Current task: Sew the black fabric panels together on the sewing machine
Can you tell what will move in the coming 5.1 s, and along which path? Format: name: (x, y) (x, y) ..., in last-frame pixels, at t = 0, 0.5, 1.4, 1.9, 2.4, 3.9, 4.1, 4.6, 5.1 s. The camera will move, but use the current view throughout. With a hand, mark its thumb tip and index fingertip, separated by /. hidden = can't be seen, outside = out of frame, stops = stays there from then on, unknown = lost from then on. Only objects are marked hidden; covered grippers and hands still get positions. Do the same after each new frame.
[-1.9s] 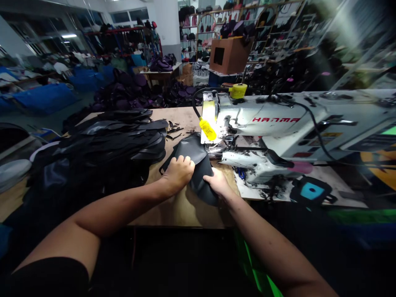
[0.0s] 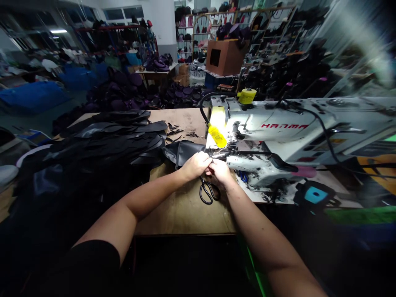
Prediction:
black curved fabric panel with strip: (184, 153) (182, 152) (181, 148) (181, 149) (182, 150) (153, 174) (161, 163) (155, 169) (171, 186)
left hand: (212, 165)/(208, 162) (206, 162)/(205, 162) (197, 151)/(200, 148) (197, 149)/(200, 147) (196, 151)/(199, 148) (150, 139)/(144, 141) (146, 153)/(142, 155) (139, 149)/(132, 150) (122, 157)/(121, 154)
right hand: (207, 164)/(207, 165) (209, 159)/(211, 166) (217, 158)/(215, 155) (326, 140)/(332, 116) (301, 157)/(310, 138) (197, 176)/(201, 167) (185, 161)/(195, 151) (183, 157)/(188, 156) (194, 179)/(199, 185)

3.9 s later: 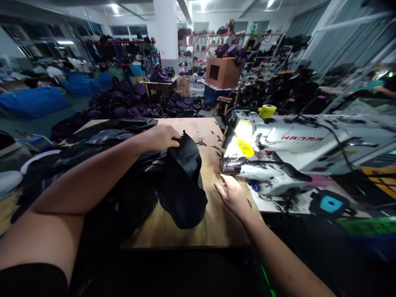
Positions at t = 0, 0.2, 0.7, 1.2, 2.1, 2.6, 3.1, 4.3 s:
black curved fabric panel with strip: (183, 181) (186, 171) (183, 177) (193, 194) (184, 217) (184, 217) (195, 210) (217, 184)
large black fabric panel: hidden hidden hidden (131, 168) (120, 163) outside hidden (195, 236)
left hand: (179, 147)/(172, 149) (178, 160)/(172, 163) (174, 156)/(164, 157) (139, 164)/(137, 161) (103, 123)/(100, 137) (153, 222)/(151, 231) (180, 216)/(173, 202) (216, 190)/(215, 187)
right hand: (217, 184)/(219, 175) (205, 169)/(213, 159) (205, 165)/(208, 164) (217, 187)/(221, 193) (207, 182)/(205, 181) (287, 276)/(257, 245) unknown

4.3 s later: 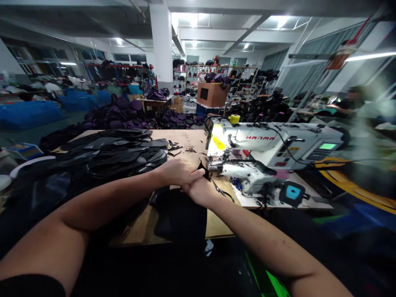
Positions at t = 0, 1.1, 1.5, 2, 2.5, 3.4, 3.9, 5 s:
black curved fabric panel with strip: (199, 172) hidden hidden hidden hidden (197, 178) (198, 174) (193, 165)
large black fabric panel: (181, 213) (186, 206) (193, 203) (196, 204) (203, 208) (184, 184) (186, 181) (181, 167)
left hand: (196, 172)/(197, 172) (191, 168)/(189, 163) (187, 170)/(182, 165) (190, 171)/(191, 171) (195, 176)/(188, 185) (208, 161)/(207, 162) (208, 160)/(209, 160) (204, 169)/(203, 171)
right hand: (181, 189)/(182, 190) (187, 180)/(190, 177) (193, 171)/(198, 173) (199, 172)/(205, 175) (213, 177)/(217, 181) (212, 175)/(218, 182) (213, 171)/(218, 177) (213, 168)/(215, 174)

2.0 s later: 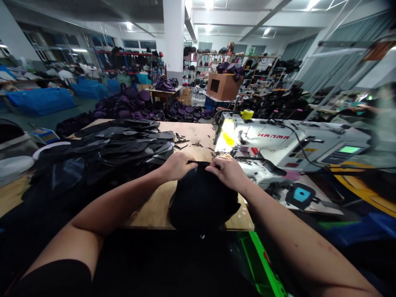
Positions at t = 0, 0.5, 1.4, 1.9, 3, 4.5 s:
black curved fabric panel with strip: hidden hidden (202, 172) (204, 168) (199, 159) (197, 164)
large black fabric panel: (201, 198) (207, 202) (190, 178) (192, 175) (187, 160) (195, 172)
left hand: (196, 165)/(197, 166) (202, 171)/(194, 179) (215, 157)/(213, 158) (215, 155)/(216, 156) (210, 164)/(208, 167) (219, 165)/(219, 166)
right hand: (206, 168)/(212, 171) (220, 173)/(224, 178) (218, 171)/(223, 178) (219, 167)/(224, 173) (219, 164)/(221, 170) (219, 167)/(216, 169)

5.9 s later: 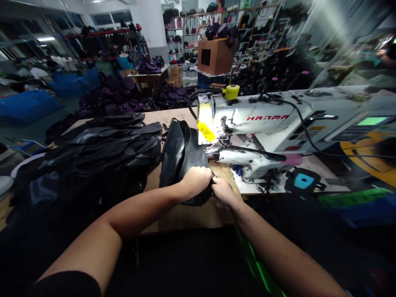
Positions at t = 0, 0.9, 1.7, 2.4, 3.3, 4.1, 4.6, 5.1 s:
black curved fabric panel with strip: (189, 161) (183, 144) (178, 154) (179, 153) (180, 146) hidden hidden hidden
large black fabric panel: (181, 157) (177, 144) (167, 153) (170, 154) (169, 147) (169, 149) (180, 161) (180, 155)
left hand: (207, 176)/(205, 177) (195, 156)/(196, 156) (203, 159)/(202, 160) (202, 160)/(199, 159) (202, 163)/(200, 163) unknown
right hand: (209, 188)/(208, 189) (208, 166)/(206, 167) (207, 161)/(206, 164) (204, 163)/(202, 163) (207, 170)/(205, 162) (205, 165)/(201, 162) (206, 161)/(200, 161) (203, 161)/(200, 160)

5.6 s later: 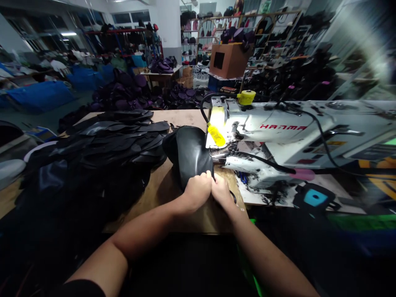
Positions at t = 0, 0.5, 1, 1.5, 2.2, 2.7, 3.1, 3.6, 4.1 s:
large black fabric panel: (189, 153) (186, 144) (185, 142) (184, 141) (181, 140) (176, 148) (171, 155) (176, 155) (174, 154)
black-handled scissors: (231, 196) (231, 196) (231, 196) (231, 196) (231, 196) (231, 196) (231, 196) (231, 196) (207, 190)
left hand: (207, 180)/(208, 174) (209, 169)/(209, 168) (206, 166)/(206, 166) (209, 165)/(207, 164) (199, 163)/(194, 165) unknown
right hand: (210, 176)/(210, 182) (211, 169)/(210, 173) (211, 166)/(211, 172) (209, 162)/(208, 169) (205, 157)/(203, 163) unknown

